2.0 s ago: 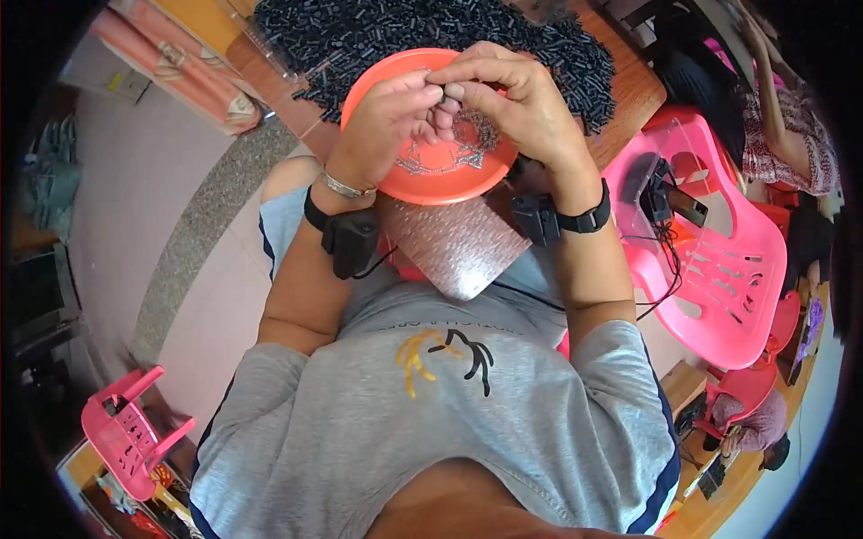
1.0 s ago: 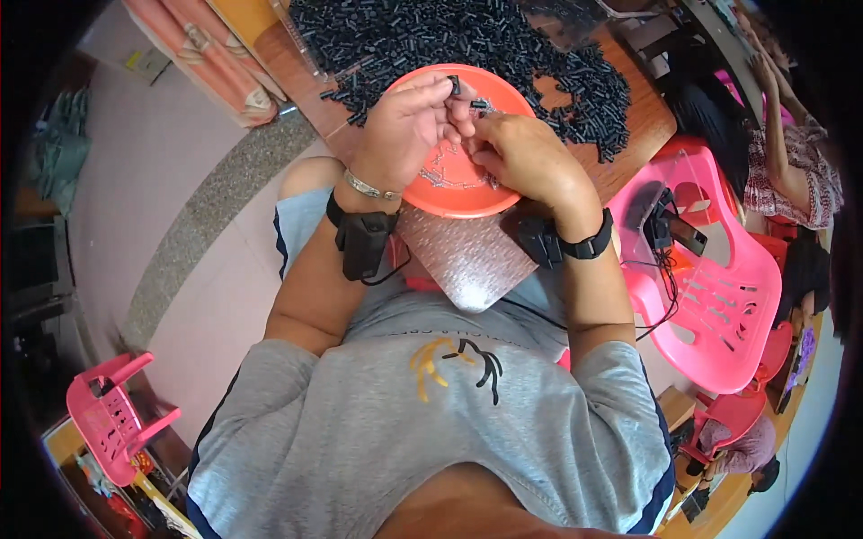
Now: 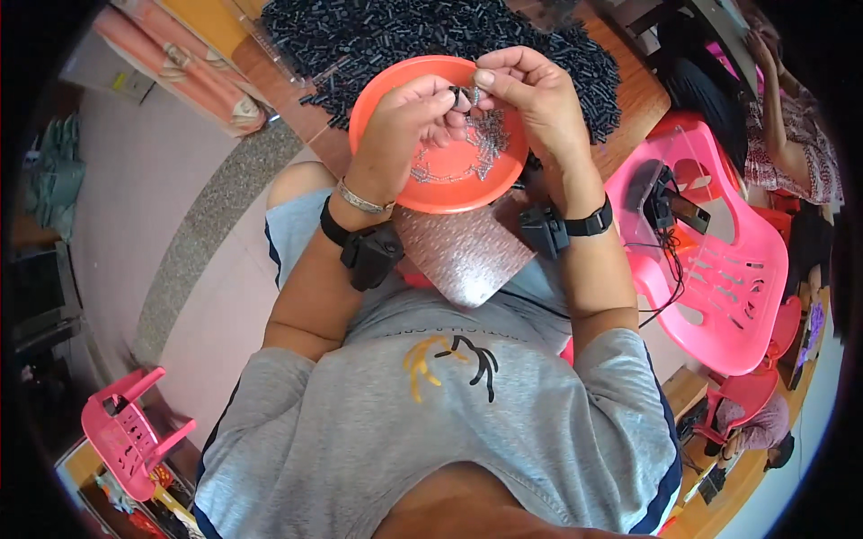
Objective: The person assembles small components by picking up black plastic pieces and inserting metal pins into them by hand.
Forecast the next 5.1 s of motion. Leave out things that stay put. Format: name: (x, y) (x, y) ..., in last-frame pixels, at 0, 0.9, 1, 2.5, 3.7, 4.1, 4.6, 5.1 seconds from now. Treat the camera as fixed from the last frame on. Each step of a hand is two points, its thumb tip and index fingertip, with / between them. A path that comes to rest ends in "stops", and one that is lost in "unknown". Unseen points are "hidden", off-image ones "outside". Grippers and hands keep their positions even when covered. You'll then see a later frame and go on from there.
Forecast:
black plastic piece: (454, 97) (441, 90) (442, 91) (452, 95) (395, 76) stops
left hand: (444, 94)/(465, 105) (431, 86)/(453, 104) (431, 86)/(453, 104) (440, 91)/(461, 95) (379, 74)/(400, 82) stops
right hand: (481, 73)/(479, 64) (477, 76)/(469, 82) (479, 73)/(469, 79) (459, 103)/(455, 84) (567, 79)/(567, 73) (558, 90)/(557, 81) (555, 87)/(553, 78) (539, 94)/(530, 83)

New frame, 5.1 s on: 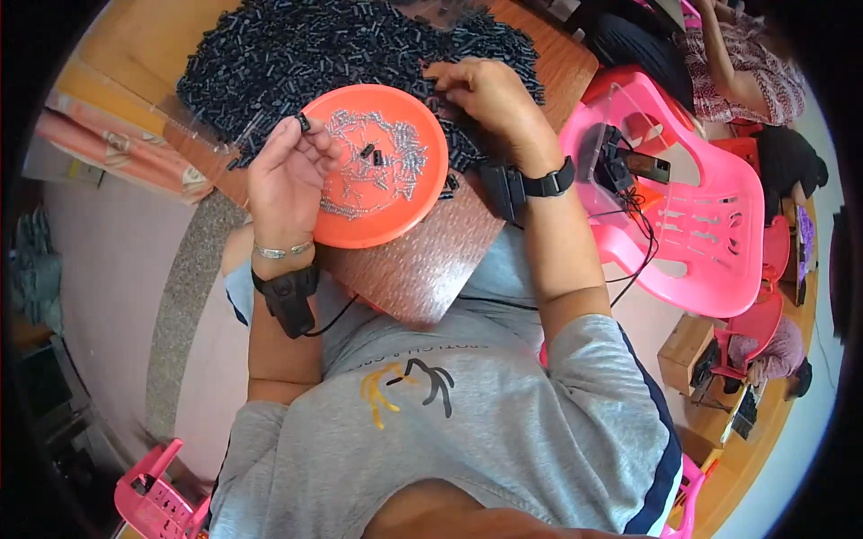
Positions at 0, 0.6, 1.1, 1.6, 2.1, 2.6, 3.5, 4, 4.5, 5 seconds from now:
black plastic piece: (302, 123) (303, 122) (305, 122) (292, 122) (293, 122) (356, 140) (363, 144) (329, 132) (310, 122) (324, 134)
left hand: (285, 124)/(311, 128) (286, 124)/(312, 128) (290, 125)/(311, 129) (276, 124)/(297, 126) (277, 124)/(300, 124) (340, 138)/(361, 139) (351, 139)/(372, 132) (317, 127)/(335, 134) (298, 117)/(311, 119) (308, 126)/(316, 133)
right hand: (453, 94)/(441, 86) (450, 91)/(438, 80) (446, 83)/(439, 73) (448, 80)/(447, 70) (444, 81)/(443, 70) (376, 161)/(363, 123) (378, 158)/(365, 130) unknown

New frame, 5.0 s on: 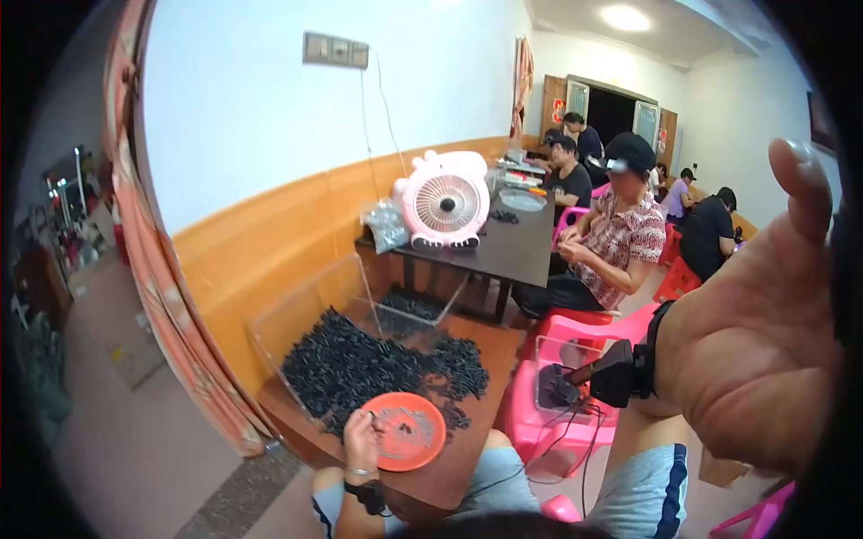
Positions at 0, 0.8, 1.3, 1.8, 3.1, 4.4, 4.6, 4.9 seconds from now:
black plastic piece: (374, 419) (366, 416) (364, 398) (349, 400) (389, 405) (394, 412) stops
left hand: (364, 415)/(369, 418) (357, 412)/(364, 414) (357, 396)/(367, 397) (343, 398)/(351, 400) (381, 403)/(390, 406) (387, 408)/(397, 411) stops
right hand: (698, 204)/(718, 81) (536, 306)/(539, 241) (461, 341)/(459, 333) (439, 371)/(436, 368) (399, 389)/(392, 388) (394, 399)/(396, 404) stops

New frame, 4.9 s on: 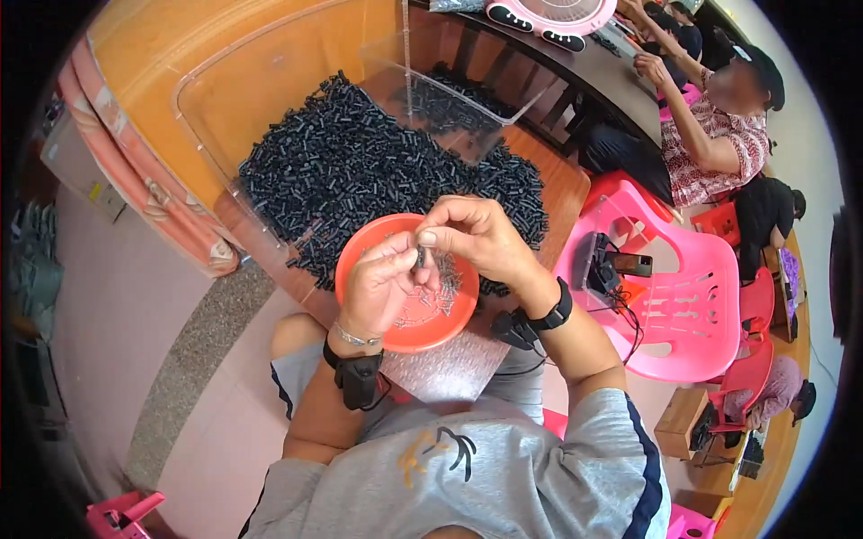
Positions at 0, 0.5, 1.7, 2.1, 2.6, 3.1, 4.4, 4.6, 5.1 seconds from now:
right hand: (426, 235)/(425, 243) (434, 236)/(421, 237) (432, 240)/(427, 238) (435, 244)/(428, 242) (439, 235)/(433, 231) (440, 243)/(437, 241) (421, 270)/(425, 236) stops

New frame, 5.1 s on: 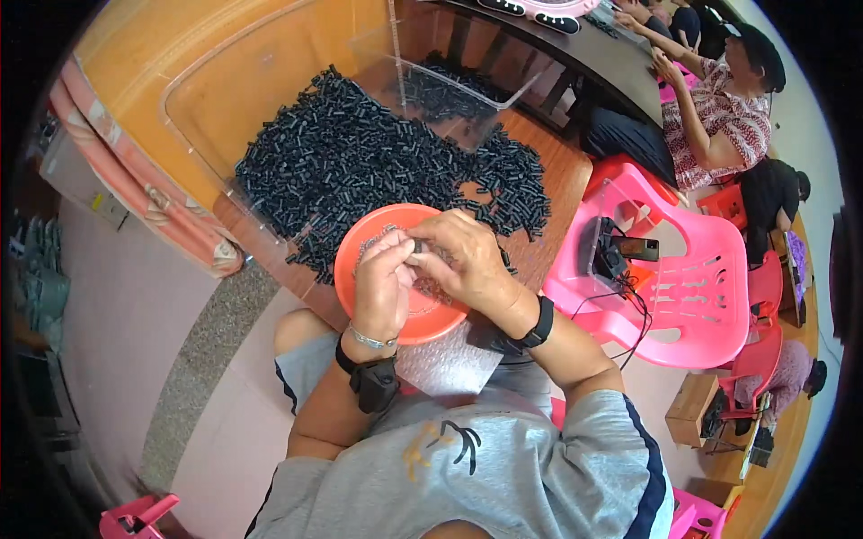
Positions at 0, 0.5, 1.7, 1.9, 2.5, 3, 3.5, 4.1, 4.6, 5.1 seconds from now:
left hand: (405, 240)/(418, 241) (390, 232)/(407, 236) (362, 223)/(380, 226) (363, 223)/(381, 226) (360, 223)/(377, 226) (361, 222)/(379, 226) (341, 218)/(359, 221) (344, 218)/(362, 222) unknown
right hand: (417, 261)/(417, 233) (482, 103)/(484, 73) (475, 168)/(472, 161) (485, 170)/(482, 161) (442, 168)/(445, 158) (464, 174)/(464, 163) (459, 169)/(461, 166) (455, 181)/(456, 174) (456, 173)/(458, 167) (424, 212)/(414, 203)

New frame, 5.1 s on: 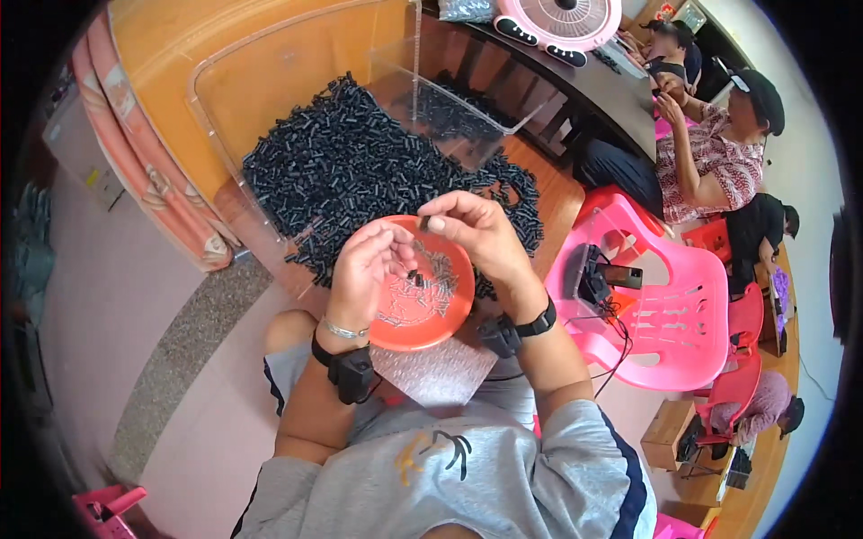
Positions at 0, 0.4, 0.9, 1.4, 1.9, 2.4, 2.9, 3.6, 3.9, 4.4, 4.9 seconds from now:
black plastic piece: (425, 222) (410, 238) (414, 248) (415, 249) (392, 238) (387, 236) (390, 237) (429, 266) (434, 265) (425, 259) (426, 256)
left hand: (385, 230)/(405, 235) (395, 237)/(414, 236) (401, 239)/(418, 248) (404, 243)/(420, 242) (383, 234)/(396, 240) (377, 230)/(387, 239) (381, 232)/(391, 240) (423, 259)/(432, 269) (430, 271)/(427, 270) (420, 256)/(432, 261) (415, 251)/(431, 250)
right hand: (433, 223)/(424, 213) (422, 244)/(417, 232) (427, 254)/(420, 240) (420, 261)/(418, 239) (438, 254)/(433, 237) (437, 271)/(433, 259) (433, 267)/(432, 261) (447, 253)/(438, 254) (449, 259)/(445, 258) (444, 273)/(439, 250) (433, 269)/(429, 245)

